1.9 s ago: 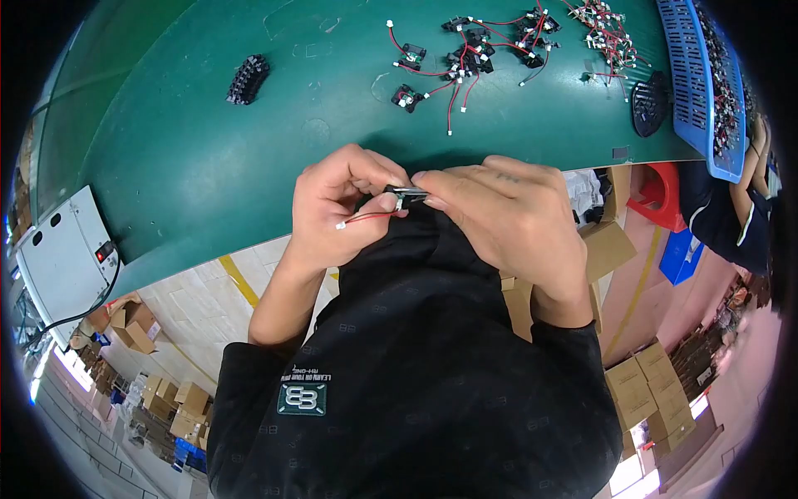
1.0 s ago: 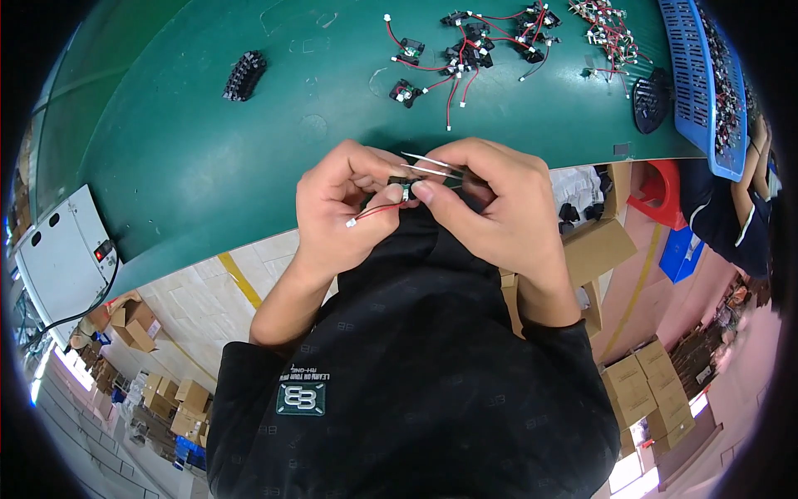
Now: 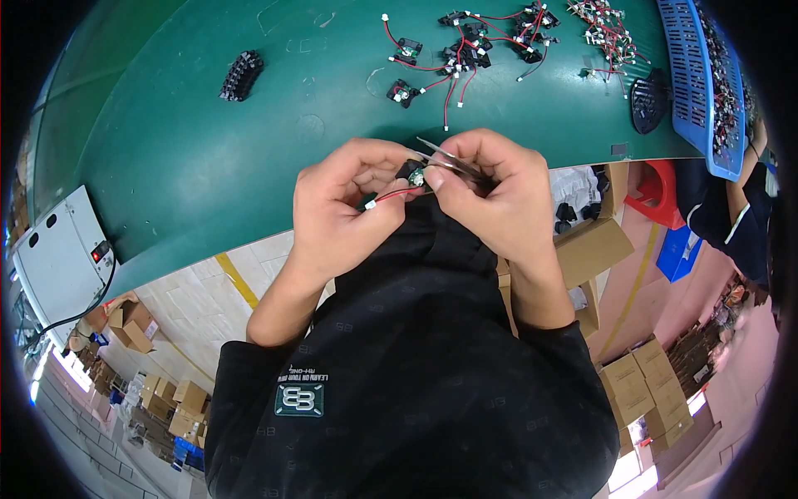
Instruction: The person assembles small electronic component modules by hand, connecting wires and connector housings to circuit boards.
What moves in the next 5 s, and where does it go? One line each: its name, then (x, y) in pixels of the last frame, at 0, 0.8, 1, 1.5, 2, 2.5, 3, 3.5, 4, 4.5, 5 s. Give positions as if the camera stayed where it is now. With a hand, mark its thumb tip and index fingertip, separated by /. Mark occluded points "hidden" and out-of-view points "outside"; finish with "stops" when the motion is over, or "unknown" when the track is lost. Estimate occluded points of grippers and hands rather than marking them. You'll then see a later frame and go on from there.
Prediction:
metal tweezers: (451, 163) (446, 174) (438, 172) (453, 161) (441, 167) (615, 102) (617, 112) (597, 133) (554, 146) (510, 167) (443, 146)
black module with circuit board and red wire: (413, 173) (409, 176) (407, 179) (413, 162) (407, 162) (352, 72) (362, 70) stops
stack of black plastic housings: (242, 76) (242, 76) (242, 76) (242, 76) (242, 76) (242, 76) (242, 76) (236, 86) (232, 90) stops
black plastic housing: hidden hidden hidden hidden hidden hidden hidden (262, 50) (270, 42) (333, 115) (359, 156)
small green circuit board with red wire: hidden hidden hidden hidden hidden hidden (598, 92) (566, 105) (514, 121) (451, 154) (383, 159)
left hand: (395, 191)/(407, 155) (396, 181)/(399, 163) (393, 182)/(401, 162) (395, 179)/(402, 143) (391, 173)/(394, 153) (328, 90)/(326, 72) (248, 70)/(224, 56) (252, 76)/(244, 70) (279, 53)/(263, 23) (334, 145)/(320, 98) (363, 174)/(355, 133)
right hand: (428, 178)/(439, 163) (431, 179)/(432, 160) (423, 182)/(429, 164) (423, 171)/(426, 146) (420, 175)/(429, 160) (601, 89)/(602, 79) (602, 100)/(602, 85) (565, 114)/(571, 96) (517, 132)/(522, 108) (455, 163)/(451, 141) (400, 167)/(403, 157)

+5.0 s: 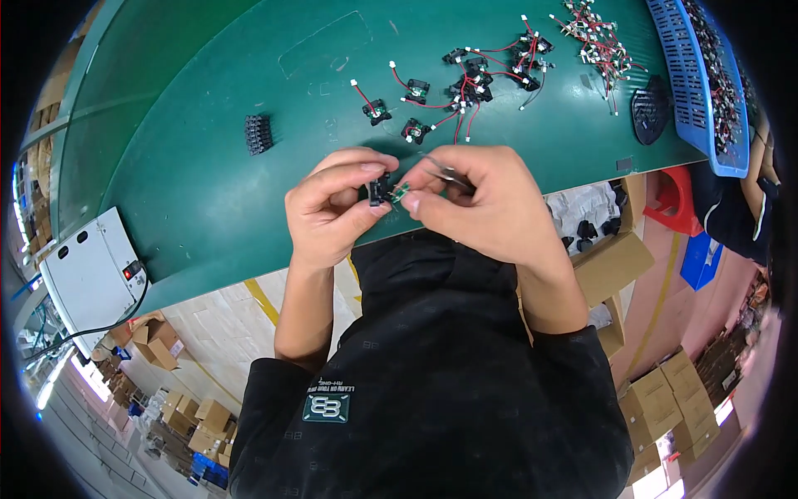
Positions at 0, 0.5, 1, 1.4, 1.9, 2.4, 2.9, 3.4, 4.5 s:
metal tweezers: (451, 178) (427, 183) (425, 183) (426, 177) (432, 184) (426, 193) (429, 203) (432, 209) (419, 215)
black plastic housing: (378, 191) (381, 199) (386, 209) (387, 202) (367, 179) (393, 196) (397, 207) (400, 212) (408, 220)
small green circuit board with red wire: (399, 193) (390, 203) (392, 209) (393, 202) (370, 185) (396, 198) (403, 211) (404, 217) (409, 224)
left hand: (382, 207)/(373, 171) (379, 214)/(381, 179) (389, 227)/(390, 189) (394, 217)/(395, 185) (368, 191)/(367, 155) (387, 206)/(389, 178) (393, 209)/(397, 190) (395, 216)/(400, 200) (400, 221)/(403, 209)
right hand: (414, 200)/(417, 190) (401, 208)/(419, 209) (401, 214)/(411, 215) (403, 204)/(420, 213) (428, 194)/(433, 186) (428, 202)/(438, 193) (434, 211)/(444, 197) (437, 220)/(444, 201) (433, 221)/(448, 215)

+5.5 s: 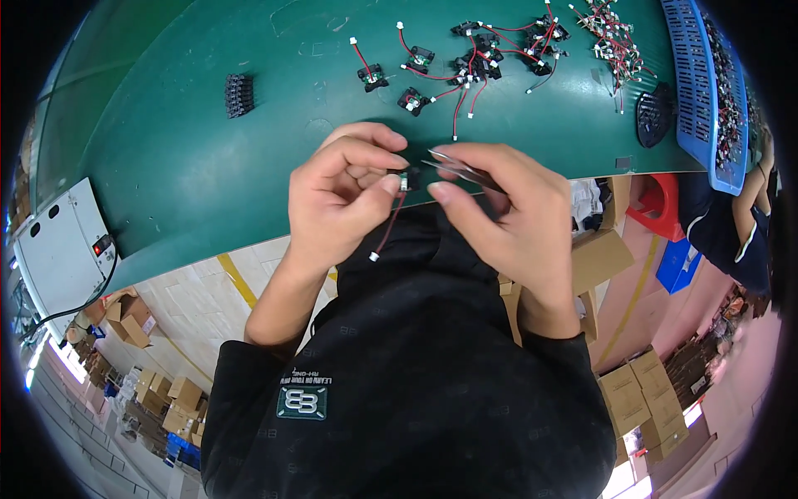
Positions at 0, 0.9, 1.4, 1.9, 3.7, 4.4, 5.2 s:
metal tweezers: (464, 171) (443, 172) (453, 155) (490, 115) (637, 105) (610, 107) (468, 222)
black plastic housing: (405, 178) (413, 187) (412, 172) (441, 104) (451, 93) stops
small green circuit board with red wire: (404, 182) (417, 191) (415, 176) (443, 106) (449, 95) stops
black plastic housing: hidden hidden hidden hidden hidden (242, 59) (396, 148)
small green circuit board with red wire: hidden hidden hidden hidden hidden (587, 88) (415, 182)
left hand: (386, 180)/(394, 163) (405, 191)/(398, 178) (406, 179)/(394, 169) (303, 113)/(303, 95) (244, 78)/(231, 66) (237, 67)/(240, 51) (390, 166)/(390, 122)
right hand: (443, 188)/(451, 161) (430, 191)/(427, 169) (431, 183)/(433, 157) (460, 112)/(466, 91) (607, 101)/(611, 92) (584, 89)/(584, 82) (416, 198)/(431, 179)

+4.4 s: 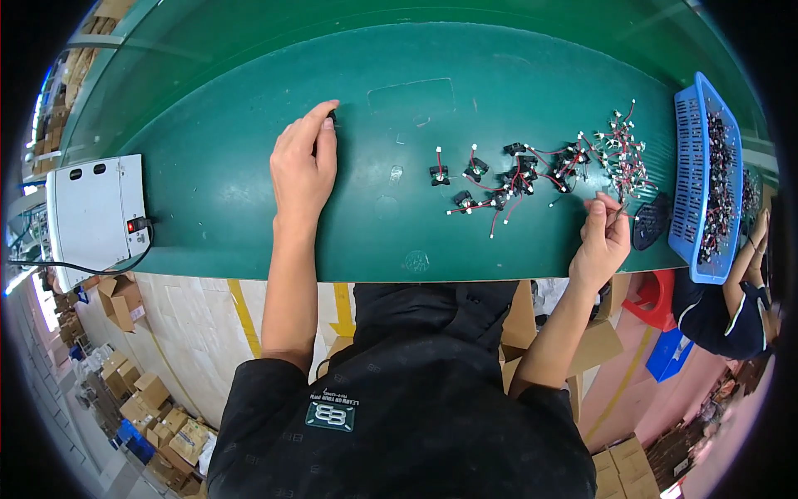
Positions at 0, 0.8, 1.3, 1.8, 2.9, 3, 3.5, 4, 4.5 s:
metal tweezers: (614, 217) (492, 301) (484, 301) (479, 304) (483, 285) (483, 279) (479, 262) (474, 260) (468, 260)
black plastic housing: (332, 117) (448, 236) (460, 257) (456, 270) (453, 275) (449, 272) (444, 245) (447, 248) (445, 253)
small green circuit board with red wire: (598, 200) (460, 266) (468, 261) (465, 267) (457, 276) (452, 271) (443, 249) (447, 253) (444, 256)
left hand: (326, 123)/(332, 109) (440, 248)/(450, 216) (452, 272)/(464, 237) (450, 277)/(464, 247) (451, 285)/(461, 252) (449, 283)/(458, 250) (439, 259)/(438, 227) (442, 265)/(441, 233) (440, 269)/(437, 240)
right hand: (595, 201)/(597, 194) (457, 277)/(472, 266) (474, 269)/(482, 262) (472, 273)/(479, 267) (474, 277)/(472, 267) (470, 276)/(469, 263) (478, 270)/(478, 240) (479, 270)/(482, 251) (477, 271)/(478, 254)

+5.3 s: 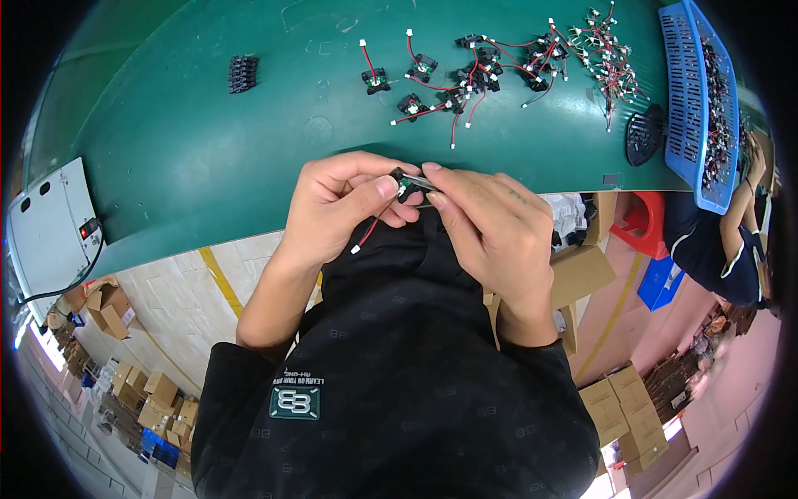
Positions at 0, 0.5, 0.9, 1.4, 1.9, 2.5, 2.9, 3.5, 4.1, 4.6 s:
metal tweezers: (424, 183) (417, 203) (415, 210) (421, 202) (419, 206) (421, 206) (441, 194) (434, 196) (447, 174) (421, 162)
black plastic housing: (405, 185) (402, 206) (402, 214) (402, 206) (403, 210) (403, 211) (412, 199) (409, 198) (407, 177) (394, 159)
small green circuit board with red wire: (404, 188) (402, 211) (402, 219) (404, 211) (404, 215) (404, 215) (411, 203) (409, 201) (410, 181) (396, 163)
left hand: (388, 182)/(410, 171) (390, 205)/(400, 194) (388, 212)/(395, 205) (389, 204)/(397, 196) (388, 207)/(397, 202) (390, 210)/(399, 203) (394, 201)/(404, 180) (398, 199)/(390, 177) (393, 193)/(397, 159) (385, 169)/(382, 146)
right hand: (440, 198)/(437, 172) (442, 212)/(437, 190) (444, 218)/(435, 197) (461, 213)/(452, 191) (454, 216)/(447, 195) (455, 216)/(452, 201) (429, 200)/(429, 177) (425, 198)/(431, 185) (420, 182)/(420, 170) (410, 170)/(417, 161)

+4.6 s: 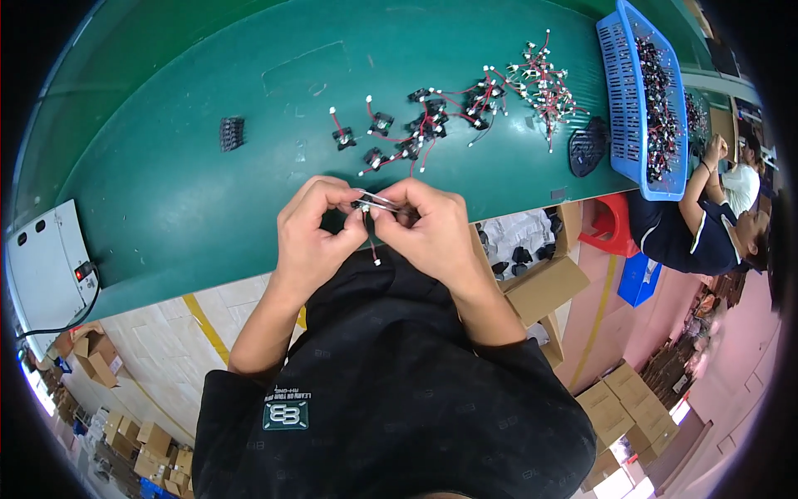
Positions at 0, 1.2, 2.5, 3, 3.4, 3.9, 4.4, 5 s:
metal tweezers: (387, 205) (537, 104) hidden hidden (505, 453) (534, 455) (544, 441) (540, 435)
black plastic housing: hidden hidden hidden hidden (250, 119) (249, 120) (229, 123) (233, 129)
left hand: (357, 213)/(353, 194) (237, 124)/(225, 105) (260, 122)/(248, 104) (259, 122)/(241, 115) (257, 127)/(242, 113) (250, 126)/(244, 111) (235, 126)/(226, 112) (244, 132)/(224, 113)
right hand: (378, 212)/(383, 204) (526, 105)/(537, 102) outside outside outside outside outside (506, 496)/outside

